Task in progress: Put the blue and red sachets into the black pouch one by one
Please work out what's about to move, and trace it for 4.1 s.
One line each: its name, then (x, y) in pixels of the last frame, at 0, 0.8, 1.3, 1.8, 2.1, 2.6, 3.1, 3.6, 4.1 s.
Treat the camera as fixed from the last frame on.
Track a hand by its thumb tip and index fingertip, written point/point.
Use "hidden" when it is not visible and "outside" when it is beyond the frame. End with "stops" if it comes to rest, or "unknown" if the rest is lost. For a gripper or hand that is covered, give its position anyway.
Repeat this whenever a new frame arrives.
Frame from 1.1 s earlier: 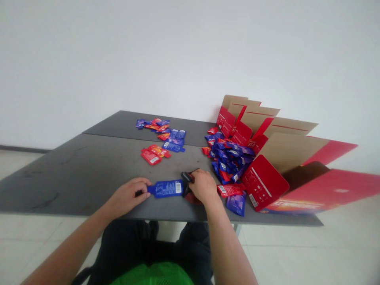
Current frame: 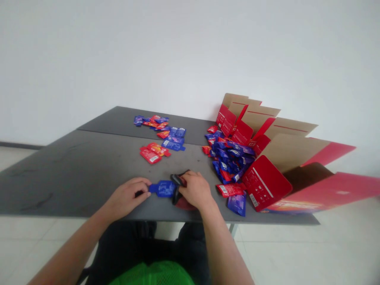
dark folded cloth pouch: (180, 190) (194, 193) (194, 198) (193, 198) (194, 198) (193, 197) (194, 197) (190, 169) (178, 184)
blue sachet: (165, 188) (169, 188) (170, 188) (172, 188) (172, 187) (176, 174) (175, 162) (178, 160) (166, 180)
left hand: (150, 193)/(145, 197) (150, 193)/(145, 197) (138, 201)/(138, 200) (160, 197)/(165, 186) (161, 195)/(166, 183) (163, 180)/(164, 182) (166, 166)/(162, 171) (173, 167)/(165, 170) (157, 177)/(155, 181)
right hand: (181, 185)/(179, 183) (195, 187)/(192, 186) (197, 194)/(194, 187) (197, 194)/(194, 189) (197, 195)/(194, 188) (197, 194)/(194, 188) (198, 196)/(194, 188) (191, 168)/(189, 165) (178, 176)/(180, 176)

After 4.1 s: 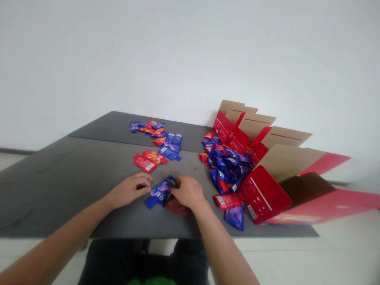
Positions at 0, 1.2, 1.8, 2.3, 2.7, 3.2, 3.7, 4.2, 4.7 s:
dark folded cloth pouch: (174, 196) (149, 193) (148, 199) (146, 195) (170, 195) (173, 198) (179, 196) (180, 199) (181, 201)
blue sachet: (161, 192) (138, 192) (137, 194) (138, 194) (153, 196) (155, 195) (157, 196) stops
left hand: (151, 188)/(149, 192) (145, 195)/(151, 190) (147, 196)/(151, 193) stops
right hand: (174, 187)/(176, 186) (155, 186)/(157, 184) (154, 192)/(156, 188) (152, 188)/(155, 187) (170, 188)/(171, 186) (172, 190)/(174, 190) (178, 188)/(179, 187) (180, 189)/(181, 190) (182, 191)/(181, 192)

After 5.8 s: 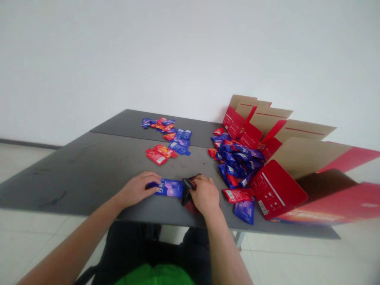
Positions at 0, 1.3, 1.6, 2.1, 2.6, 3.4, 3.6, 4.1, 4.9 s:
dark folded cloth pouch: (189, 192) (182, 185) (168, 191) (160, 192) (159, 188) (182, 190) (187, 186) (191, 193) (168, 185)
blue sachet: (168, 188) (165, 188) (158, 188) (150, 187) (149, 185) (165, 187) (168, 189) (170, 189) (160, 188)
right hand: (190, 185)/(188, 184) (183, 179)/(183, 177) (172, 185)/(173, 185) (165, 184)/(167, 182) (166, 181)/(167, 179) (184, 185)/(185, 184) (189, 179)/(188, 178) (192, 184)/(192, 185) (173, 180)/(175, 179)

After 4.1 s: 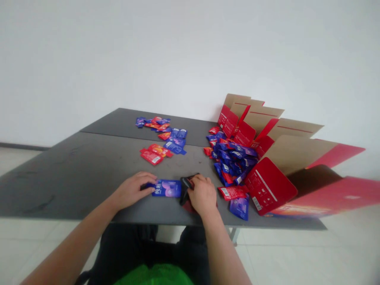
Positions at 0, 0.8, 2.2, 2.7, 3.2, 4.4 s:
dark folded cloth pouch: (188, 192) (164, 184) (195, 202) (196, 203) stops
blue sachet: (166, 188) (156, 187) (167, 188) (171, 191) (171, 191) (187, 162)
left hand: (154, 188)/(157, 184) (154, 188)/(157, 183) (149, 195)/(158, 184) (161, 201)/(169, 184) (158, 199)/(167, 186) (186, 163)/(181, 164)
right hand: (188, 183)/(188, 184) (169, 180)/(171, 178) (201, 194)/(199, 193) (200, 195)/(199, 195) (200, 196)/(200, 195) (199, 198)/(198, 197)

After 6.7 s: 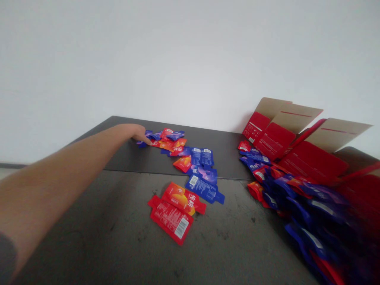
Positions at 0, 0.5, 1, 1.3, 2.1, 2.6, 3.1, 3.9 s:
dark folded cloth pouch: hidden hidden outside outside outside outside (231, 284) outside
blue sachet: hidden (136, 137) (121, 166) (142, 265) outside outside outside outside

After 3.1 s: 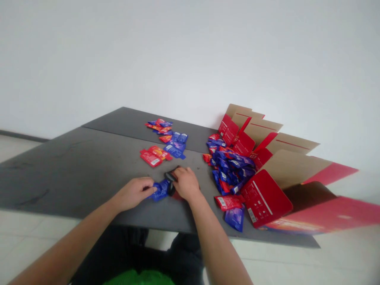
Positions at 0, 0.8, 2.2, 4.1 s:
dark folded cloth pouch: (173, 182) (157, 188) (175, 178) (188, 212)
blue sachet: (160, 189) (150, 194) (162, 190) (166, 194)
right hand: (173, 180)/(172, 176) (161, 186)/(160, 180) (176, 178)/(175, 173) (194, 203)/(193, 203)

